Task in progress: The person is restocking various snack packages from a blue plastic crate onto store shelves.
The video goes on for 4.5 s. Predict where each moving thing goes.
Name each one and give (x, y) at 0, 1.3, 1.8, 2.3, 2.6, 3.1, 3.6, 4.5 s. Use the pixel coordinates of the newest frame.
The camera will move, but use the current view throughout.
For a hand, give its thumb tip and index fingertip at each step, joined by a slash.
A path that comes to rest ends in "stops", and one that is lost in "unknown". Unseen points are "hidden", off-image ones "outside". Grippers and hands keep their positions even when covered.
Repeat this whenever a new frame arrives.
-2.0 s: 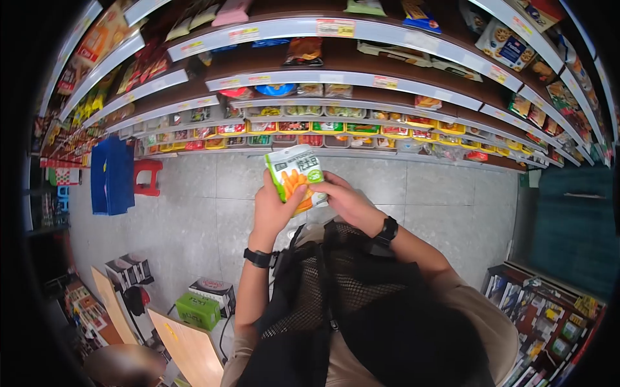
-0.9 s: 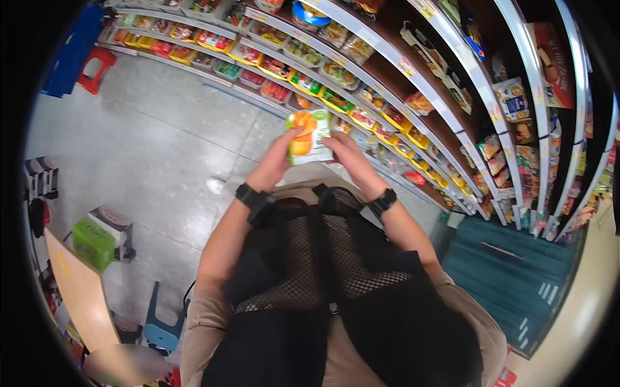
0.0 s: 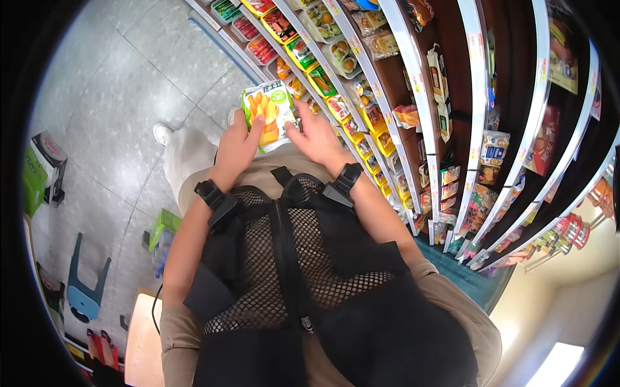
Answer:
green and white potato snack bag: (269, 114) (250, 114) (276, 106) (311, 101) (335, 104) (346, 114) (337, 142) (405, 153)
left hand: (262, 119)/(249, 123) (239, 119)/(244, 118) (267, 114)/(262, 106) (298, 111)/(295, 101) (320, 110)/(318, 102) (333, 115)/(331, 110) (328, 142)/(325, 132) (393, 164)/(396, 148)
right hand: (288, 126)/(298, 102) (267, 137)/(268, 138) (289, 136)/(294, 140) (317, 122)/(321, 130) (338, 125)/(339, 131) (354, 131)/(349, 139) (339, 161)/(337, 167) (398, 165)/(396, 163)

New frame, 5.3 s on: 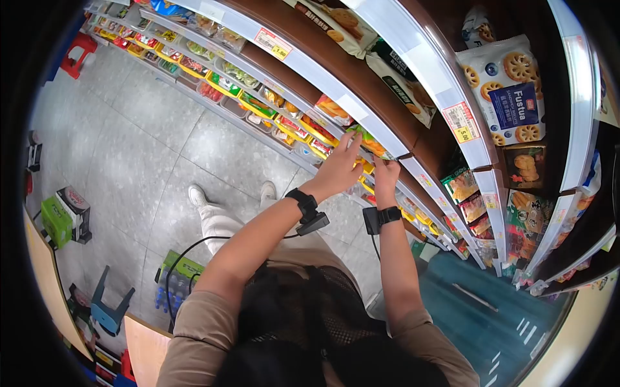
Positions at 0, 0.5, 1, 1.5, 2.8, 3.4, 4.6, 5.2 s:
left hand: (360, 165)/(360, 135) (351, 165)/(356, 144) (156, 259)/(157, 259) (113, 241)/(118, 239) (38, 169)/(41, 168) unknown
right hand: (374, 154)/(375, 155) (377, 151)/(377, 151) (369, 165)/(376, 160) (244, 187)/(246, 185) (93, 65)/(96, 62) unknown

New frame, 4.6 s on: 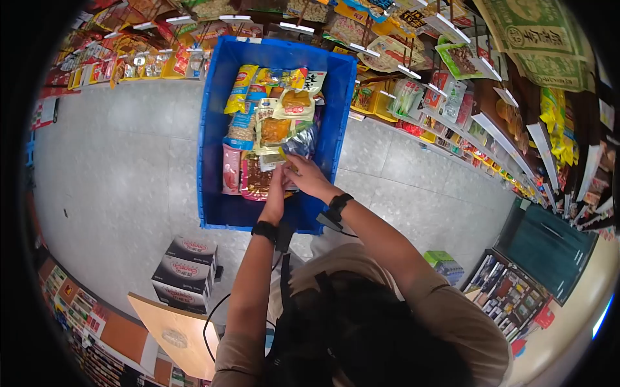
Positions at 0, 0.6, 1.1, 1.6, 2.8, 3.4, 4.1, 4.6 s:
white snack packet with red and green print: (298, 145) (198, 244) (174, 297) (197, 336) (294, 304) (438, 260) (435, 297) (437, 312)
left hand: (276, 164)/(292, 161) (195, 282)/(198, 278) (160, 305)/(165, 294) (180, 344)/(181, 322) (275, 297)/(285, 284) (422, 259)/(412, 266) (431, 306)/(426, 298) (428, 314)/(424, 312)
right hand: (288, 171)/(288, 155) (221, 263)/(219, 242) (201, 311)/(193, 285) (234, 351)/(223, 331) (319, 331)/(318, 317) (459, 270)/(452, 259) (448, 294)/(444, 288) (452, 313)/(451, 307)

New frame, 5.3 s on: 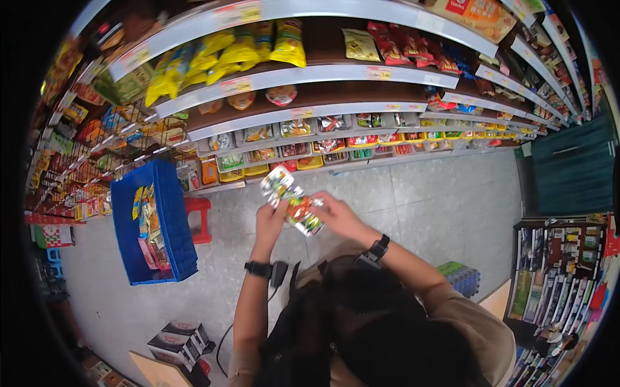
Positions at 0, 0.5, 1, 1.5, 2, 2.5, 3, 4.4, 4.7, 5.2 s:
white snack packet with red and green print: (293, 201) (348, 143) hidden hidden hidden hidden hidden hidden hidden hidden
cream and yellow chicken leg packet: (155, 221) (155, 221) (155, 221) (155, 221) (155, 221) (155, 221) (154, 223) (112, 317) (93, 306) (76, 301)
left hand: (285, 200)/(289, 206) (343, 149)/(344, 161) (259, 297)/(261, 296) (230, 308)/(236, 305) (172, 299)/(176, 296) (136, 246)/(140, 242) (147, 233)/(152, 229) (135, 324)/(129, 318) (102, 321)/(105, 319) (70, 308)/(72, 304)
right hand: (314, 211)/(314, 201) (363, 160)/(360, 150) (347, 168)/(346, 162) (336, 205)/(335, 205) (179, 247)/(179, 250) (147, 222)/(150, 225) (154, 223)/(157, 226) (106, 324)/(105, 318) (86, 309)/(86, 306) (68, 300)/(69, 298)

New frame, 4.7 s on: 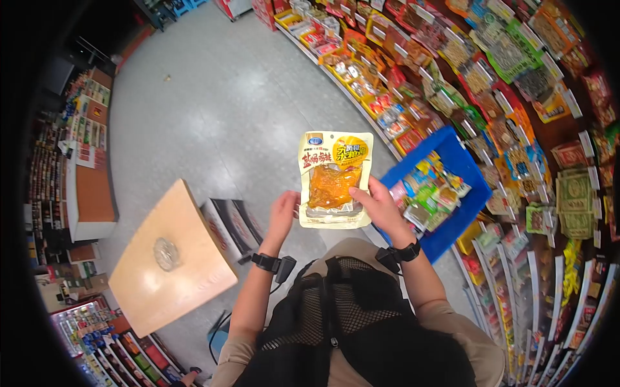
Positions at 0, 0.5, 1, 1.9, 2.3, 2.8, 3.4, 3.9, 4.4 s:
cream and yellow chicken leg packet: (334, 180) (282, 103) (243, 48) (292, 25) (339, 4) outside outside outside outside
left hand: (295, 195)/(302, 197) (262, 91)/(269, 92) (221, 38)/(230, 43) (279, 5)/(273, 13) outside outside outside outside outside
right hand: (352, 189)/(347, 177) (292, 88)/(290, 88) (245, 23)/(244, 35) (297, 8)/(297, 13) outside outside outside outside outside

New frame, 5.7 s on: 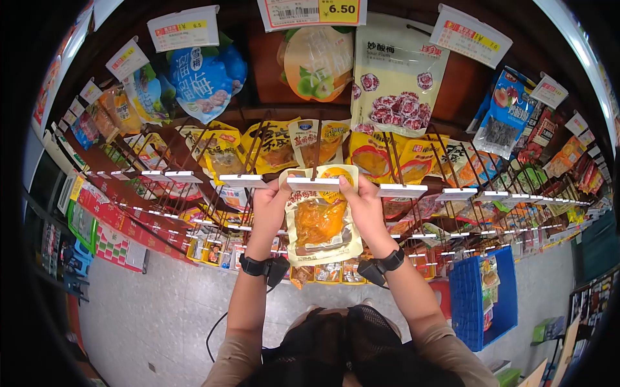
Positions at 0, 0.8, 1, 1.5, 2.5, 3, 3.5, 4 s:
cream and yellow chicken leg packet: (321, 215) (321, 156) (321, 156) hidden hidden hidden hidden hidden
cream snack packet with black calligraphy: (490, 274) (490, 274) (490, 274) (490, 274) (490, 287) (485, 303) (462, 374) (453, 365)
left hand: (291, 180)/(297, 180) (306, 238)/(309, 241) (349, 256)/(351, 260) (471, 271)/(470, 273) (501, 281)/(496, 285) (504, 309)/(499, 304) outside/(478, 385) (479, 383)/(473, 379)
right hand: (341, 181)/(337, 176) (402, 265)/(399, 260) (435, 297)/(432, 294) (493, 287)/(491, 288) (509, 295)/(507, 295) (505, 315)/(501, 311) (491, 386)/(490, 377) (484, 379)/(482, 368)

